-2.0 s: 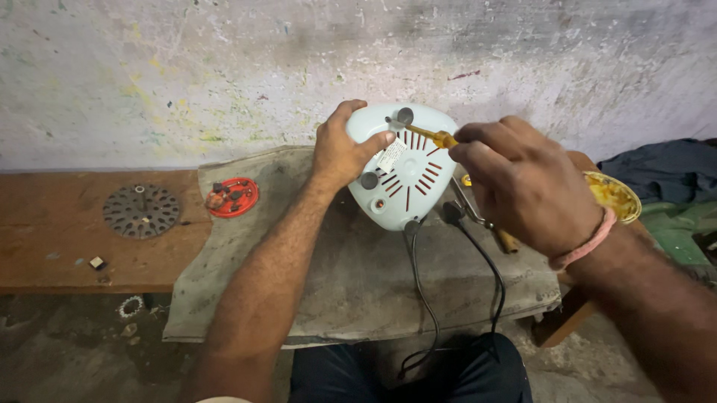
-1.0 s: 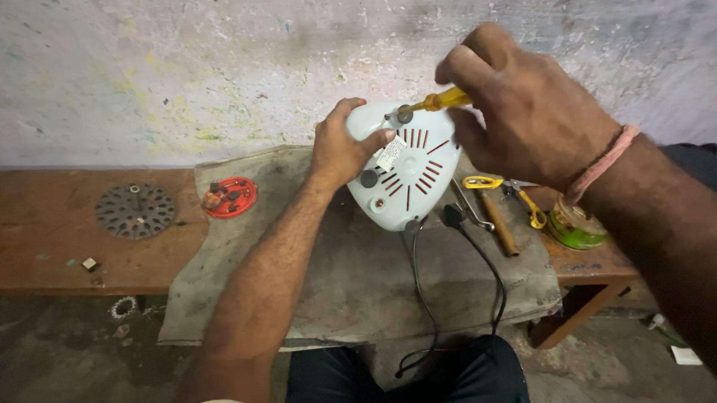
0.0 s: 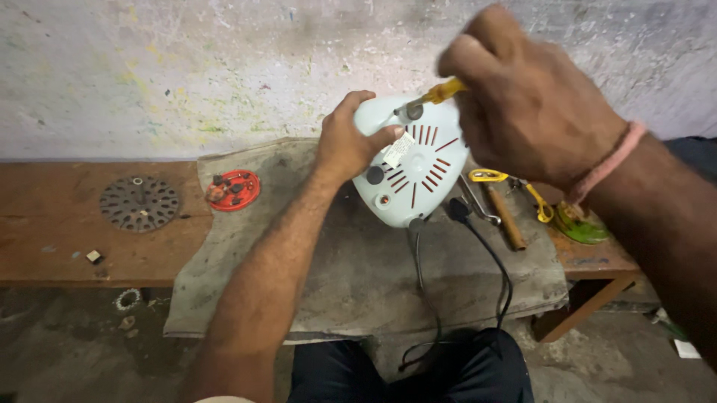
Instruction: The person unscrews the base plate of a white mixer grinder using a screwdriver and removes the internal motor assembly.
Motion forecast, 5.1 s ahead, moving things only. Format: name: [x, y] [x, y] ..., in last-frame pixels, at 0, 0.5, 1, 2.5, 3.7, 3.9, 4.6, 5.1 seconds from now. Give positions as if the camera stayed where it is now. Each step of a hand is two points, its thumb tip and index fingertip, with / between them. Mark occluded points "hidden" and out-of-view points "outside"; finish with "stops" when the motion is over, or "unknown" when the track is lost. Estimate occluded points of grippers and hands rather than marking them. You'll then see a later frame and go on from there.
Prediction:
white and orange mixer grinder: [409, 160] [415, 182] [419, 186] [399, 176] [401, 178] stops
yellow screwdriver: [439, 93] [478, 206] [491, 210] [485, 206] [480, 194] [507, 170] [486, 221] [478, 216]
left hand: [399, 133]/[372, 99] [418, 178]/[394, 131] [438, 182]/[451, 141] [430, 176]/[438, 136] [421, 170]/[423, 109] [420, 173]/[422, 105] [420, 170]/[421, 127] [419, 172]/[421, 127]
right hand: [457, 102]/[462, 79] [504, 237]/[511, 222] [499, 239]/[510, 221] [504, 234]/[516, 220] [512, 225]/[512, 205] [517, 221]/[522, 197] [495, 254]/[505, 243] [488, 248]/[497, 235]

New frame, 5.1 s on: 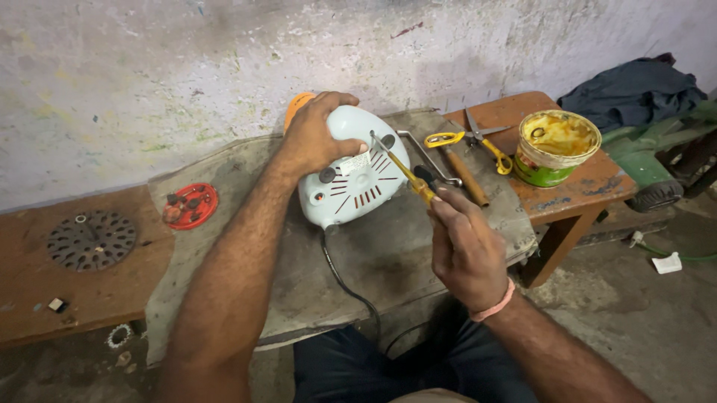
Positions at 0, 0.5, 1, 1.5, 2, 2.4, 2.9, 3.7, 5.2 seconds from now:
yellow screwdriver: [417, 184] [420, 171] [420, 159] [417, 155] [414, 161] [417, 165] [418, 168] [448, 104] [389, 173]
left hand: [362, 149]/[354, 103] [360, 148]/[352, 103] [358, 148]/[352, 103] [358, 149]/[352, 104] [357, 149]/[349, 104] [357, 149]/[348, 106] [351, 149]/[340, 103] [333, 139]/[321, 99] [327, 142]/[314, 102]
right hand: [433, 214]/[437, 200] [439, 197]/[446, 177] [436, 182]/[442, 159] [435, 178]/[435, 158] [425, 181]/[435, 161] [425, 190]/[441, 165] [434, 193]/[447, 178] [462, 160]/[456, 140] [419, 219]/[404, 194]

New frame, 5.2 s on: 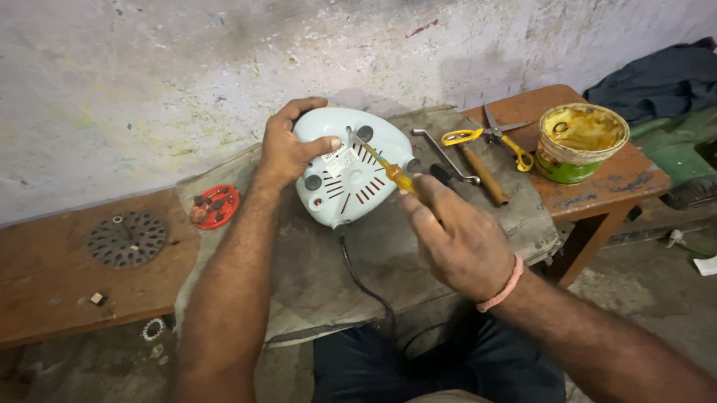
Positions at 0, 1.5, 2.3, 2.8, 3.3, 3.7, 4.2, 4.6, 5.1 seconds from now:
white and orange mixer grinder: [351, 165] [352, 166] [310, 158] [294, 159] stops
yellow screwdriver: [393, 172] [401, 140] [419, 102] [400, 109] stops
left hand: [337, 144]/[324, 105] [344, 144]/[326, 106] [351, 129]/[326, 94] [335, 130]/[314, 96] stops
right hand: [424, 218]/[408, 193] [414, 153]/[431, 146] [437, 101]/[440, 94] [425, 110]/[427, 105] [426, 93]/[426, 93] [428, 99]/[426, 99] [427, 98]/[426, 91] stops

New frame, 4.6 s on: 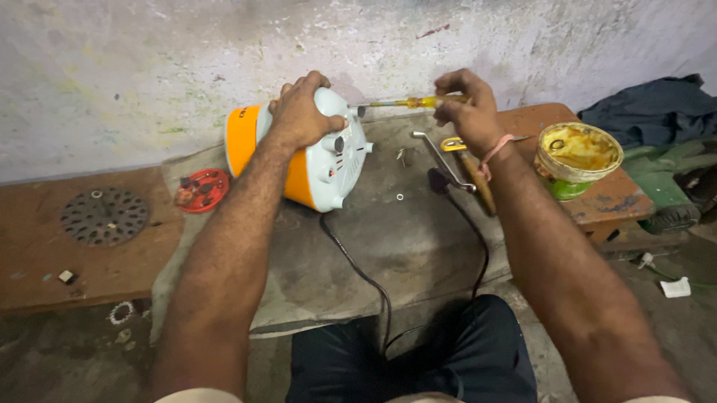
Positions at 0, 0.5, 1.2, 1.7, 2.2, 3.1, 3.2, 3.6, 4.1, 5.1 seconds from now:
white and orange mixer grinder: [299, 150] [297, 151] [303, 147] [298, 154] [318, 155] [321, 160] [322, 156] [333, 140] [325, 136] [334, 133]
yellow screwdriver: [413, 102] [411, 104] [418, 108] [417, 113] [403, 133] [394, 147] [396, 139] [391, 71] [306, 49] [428, 120]
left hand: [343, 126]/[325, 86] [342, 125]/[325, 86] [344, 124]/[323, 87] [345, 130]/[326, 88] [330, 141]/[324, 96] [290, 124]/[291, 103] [281, 130]/[278, 104] [329, 202]/[271, 147] [366, 199]/[287, 169] [311, 110]/[283, 66]
right hand: [436, 100]/[435, 92] [435, 98]/[435, 95] [439, 118]/[441, 106] [443, 111]/[445, 117] [424, 149]/[432, 137] [382, 161]/[370, 159] [383, 152]/[375, 151] [377, 105]/[374, 90] [313, 78]/[322, 68] [397, 130]/[393, 121]

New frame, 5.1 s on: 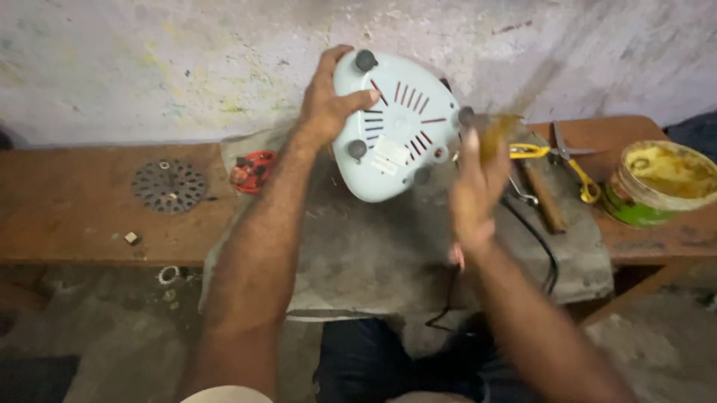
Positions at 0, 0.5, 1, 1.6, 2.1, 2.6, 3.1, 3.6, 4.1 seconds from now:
white and orange mixer grinder: [395, 124] [388, 117] [383, 102] [384, 111] [378, 113] [358, 106] [371, 113] [376, 112] [377, 114]
yellow screwdriver: [504, 121] [478, 87] [451, 44] [482, 66] [477, 65] [469, 66] [514, 137] [425, 188] [438, 196]
left hand: [376, 98]/[353, 50] [357, 117]/[316, 87] [363, 127]/[315, 98] [345, 116]/[317, 99] [349, 107]/[315, 90] [320, 79]/[296, 63] [333, 78]/[307, 60] [340, 87]/[315, 64] [343, 91]/[317, 67]
right hand: [467, 129]/[463, 118] [450, 107]/[448, 97] [436, 75]/[432, 71] [456, 88]/[444, 79] [463, 87]/[446, 82] [455, 93]/[449, 80] [471, 159]/[480, 125] [423, 209]/[435, 209] [432, 212]/[434, 219]

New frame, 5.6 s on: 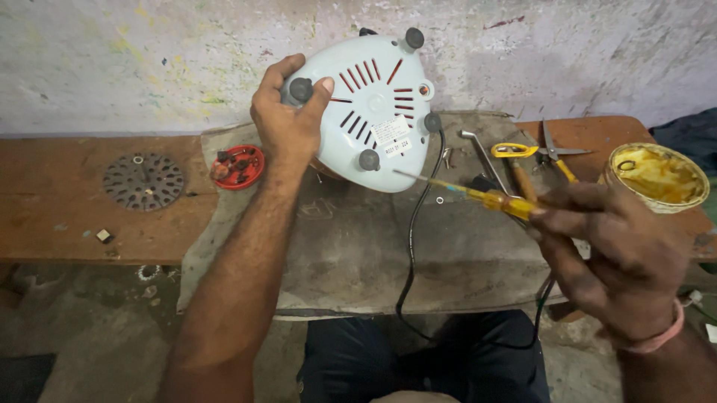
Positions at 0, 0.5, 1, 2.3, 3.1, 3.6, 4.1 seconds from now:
white and orange mixer grinder: [363, 113] [363, 114] [366, 116] [398, 158] [381, 138] stops
yellow screwdriver: [491, 199] [451, 183] [435, 179] [497, 248] [495, 224] [481, 219] [481, 221]
left hand: [326, 84]/[299, 59] [327, 84]/[299, 59] [330, 86]/[302, 60] [448, 136]/[439, 103] [442, 112]/[437, 89] stops
right hand: [535, 224]/[542, 221] [493, 205]/[496, 191] [482, 205]/[478, 183] [522, 262]/[535, 254] [512, 234]/[518, 219] [513, 228]/[516, 217] [515, 227]/[515, 218]

